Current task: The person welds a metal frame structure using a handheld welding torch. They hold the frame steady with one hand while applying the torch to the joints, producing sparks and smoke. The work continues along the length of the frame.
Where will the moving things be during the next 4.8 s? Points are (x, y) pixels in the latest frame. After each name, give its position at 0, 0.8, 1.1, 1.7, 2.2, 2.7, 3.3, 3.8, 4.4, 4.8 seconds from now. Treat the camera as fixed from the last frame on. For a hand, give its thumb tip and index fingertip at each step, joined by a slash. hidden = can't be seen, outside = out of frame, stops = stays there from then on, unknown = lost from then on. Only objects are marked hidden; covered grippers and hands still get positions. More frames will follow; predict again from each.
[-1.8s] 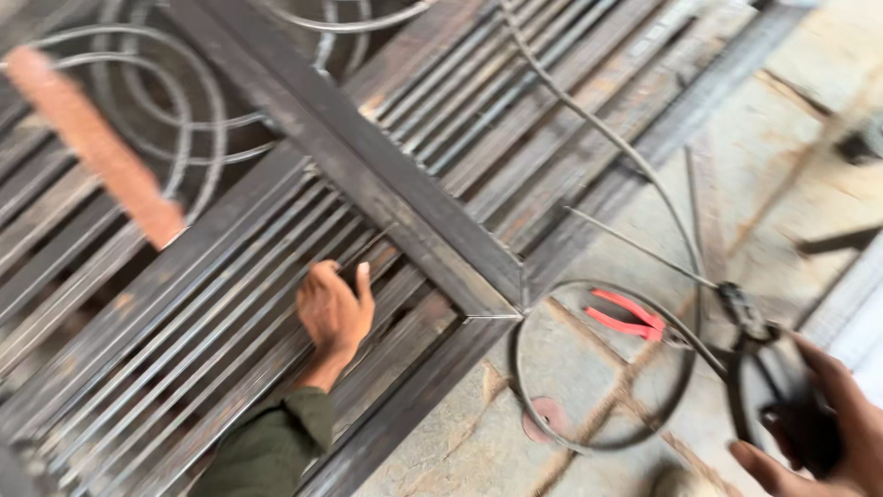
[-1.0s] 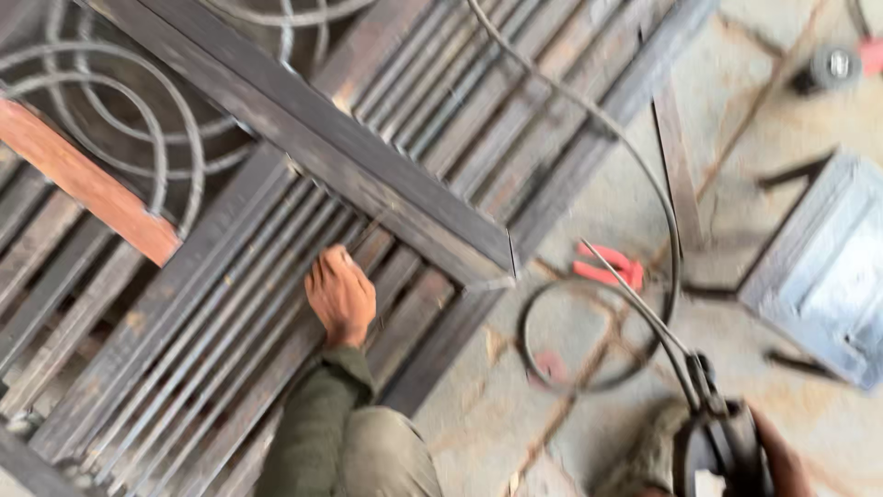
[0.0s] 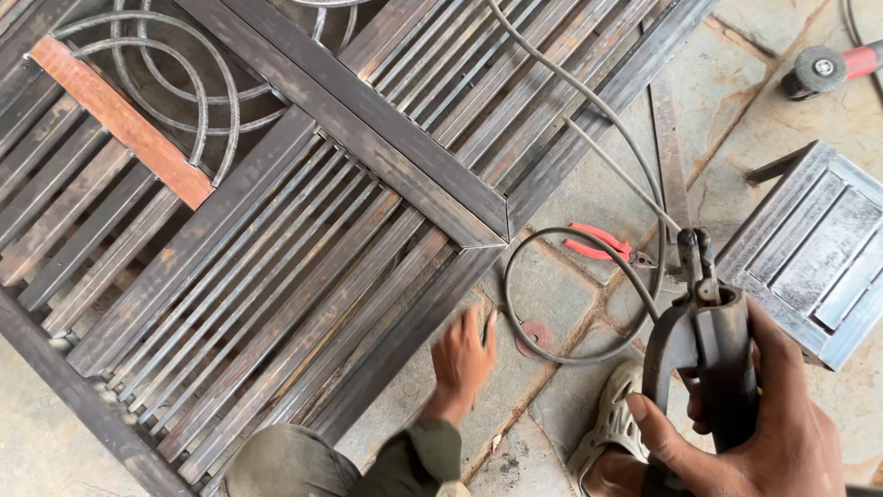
black welding electrode holder: (712, 329) (557, 317) (554, 319) (550, 315) (553, 314) (554, 318) (569, 321) (545, 326) (549, 327) (544, 321)
left hand: (493, 316)/(478, 309) (472, 248)/(435, 202) (474, 245)/(437, 198) (474, 246)/(434, 199) stops
right hand: (638, 406)/(752, 309) (519, 358)/(584, 292) (515, 357)/(583, 292) (508, 359)/(577, 290) (512, 352)/(580, 288) (514, 359)/(581, 296) (520, 370)/(596, 305) (497, 372)/(571, 301) stops

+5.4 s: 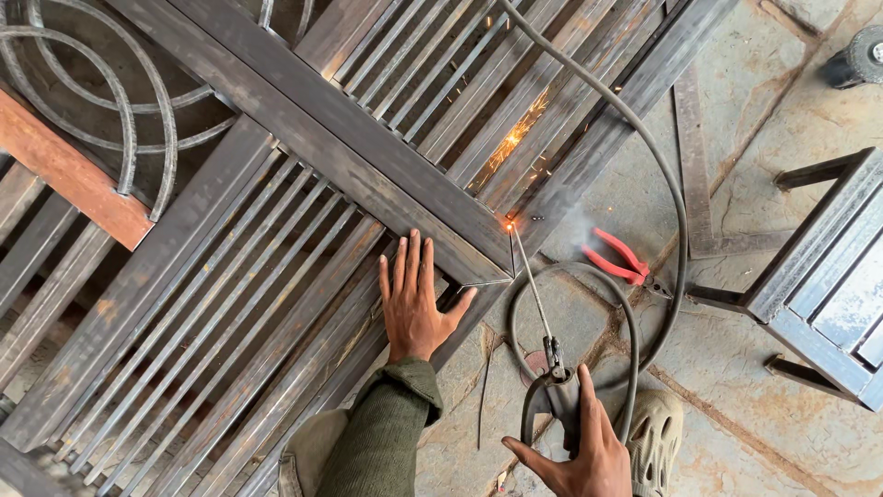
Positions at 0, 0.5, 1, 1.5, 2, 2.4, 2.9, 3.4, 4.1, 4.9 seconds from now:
black welding electrode holder: (560, 389) (558, 386) (561, 388) (560, 387) (566, 391) (560, 388) (559, 388) (560, 390) (565, 393) (579, 404)
right hand: (506, 439)/(588, 358) (505, 438)/(586, 356) (506, 436)/(589, 356) (506, 440)/(587, 356) (509, 440)/(594, 361) (506, 442)/(588, 359) (505, 442)/(586, 360) (506, 442)/(589, 361) (507, 442)/(594, 365) (512, 444)/(605, 375)

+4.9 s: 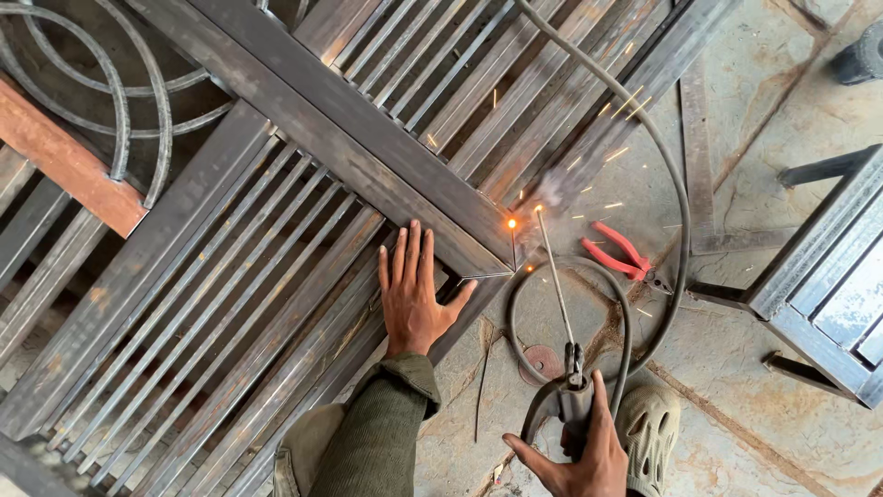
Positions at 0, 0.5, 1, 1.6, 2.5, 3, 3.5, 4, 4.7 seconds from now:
black welding electrode holder: (575, 396) (555, 387) (566, 391) (557, 385) (556, 385) (571, 389) (557, 387) (564, 390) (571, 391)
right hand: (508, 435)/(602, 367) (502, 438)/(583, 359) (507, 437)/(592, 364) (501, 435)/(583, 358) (504, 436)/(585, 361) (510, 437)/(596, 367) (505, 439)/(582, 359) (504, 437)/(589, 364) (509, 438)/(596, 368)

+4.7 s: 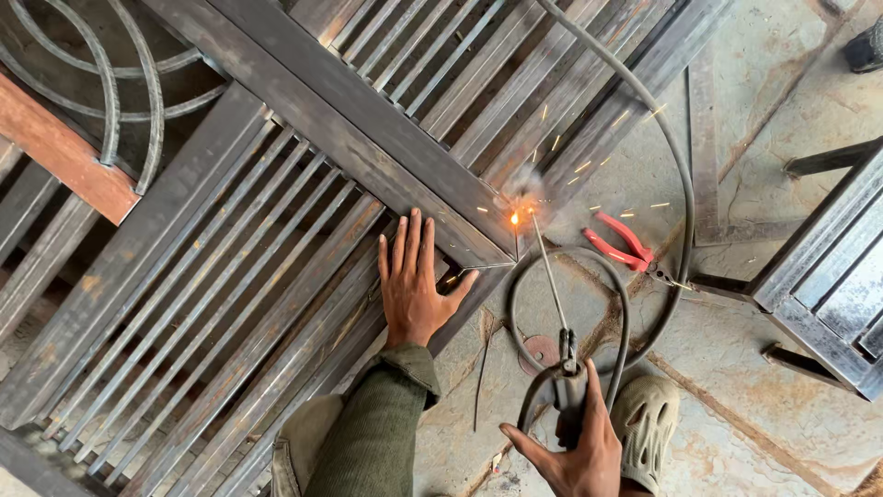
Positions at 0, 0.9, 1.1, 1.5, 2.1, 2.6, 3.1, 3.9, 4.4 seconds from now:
black welding electrode holder: (570, 382) (555, 376) (565, 382) (557, 376) (557, 375) (554, 372) (563, 374) (552, 368) (552, 372)
right hand: (507, 428)/(595, 360) (500, 426)/(580, 352) (501, 427)/(590, 355) (499, 424)/(582, 350) (497, 420)/(582, 349) (500, 421)/(579, 350) (502, 424)/(587, 352) (498, 415)/(578, 343) (500, 424)/(578, 347)

